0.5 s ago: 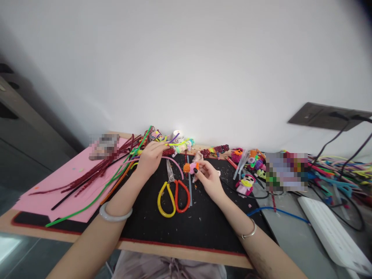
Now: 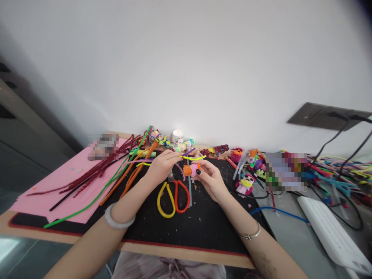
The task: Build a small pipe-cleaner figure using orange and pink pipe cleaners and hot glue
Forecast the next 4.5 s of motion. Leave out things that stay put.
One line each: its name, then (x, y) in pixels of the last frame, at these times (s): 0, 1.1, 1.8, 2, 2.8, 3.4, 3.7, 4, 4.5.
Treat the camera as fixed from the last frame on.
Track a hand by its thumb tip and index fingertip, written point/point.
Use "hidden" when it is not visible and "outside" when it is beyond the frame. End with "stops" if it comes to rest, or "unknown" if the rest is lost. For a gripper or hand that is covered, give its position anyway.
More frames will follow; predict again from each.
orange and pink pipe-cleaner figure: (191, 170) (201, 161) (210, 157) (217, 156) (227, 151) (228, 150) (206, 165) (200, 170) (197, 170)
neon yellow pipe cleaner: (171, 159) (170, 153) (181, 157) (185, 153) (191, 154) (192, 163) (198, 211) (180, 202) (166, 195)
purple pipe cleaner: (174, 156) (158, 154) (146, 158) (154, 150) (153, 139) stops
light pink pipe cleaner: (176, 165) (176, 165) (174, 164) (170, 161) (156, 149) (157, 149) (148, 150) stops
left hand: (176, 161)/(184, 159) (173, 157)/(179, 156) (171, 157)/(173, 154) (162, 149)/(163, 145) (150, 145)/(151, 134) (156, 146)/(158, 140) (179, 161)/(181, 158) (188, 172)/(189, 171) (186, 169)/(187, 172)
right hand: (198, 170)/(195, 164) (209, 161)/(208, 151) (217, 157)/(216, 148) (221, 156)/(221, 148) (233, 153)/(233, 146) (236, 151)/(236, 145) (215, 161)/(209, 154) (207, 166)/(200, 158) (204, 167)/(198, 159)

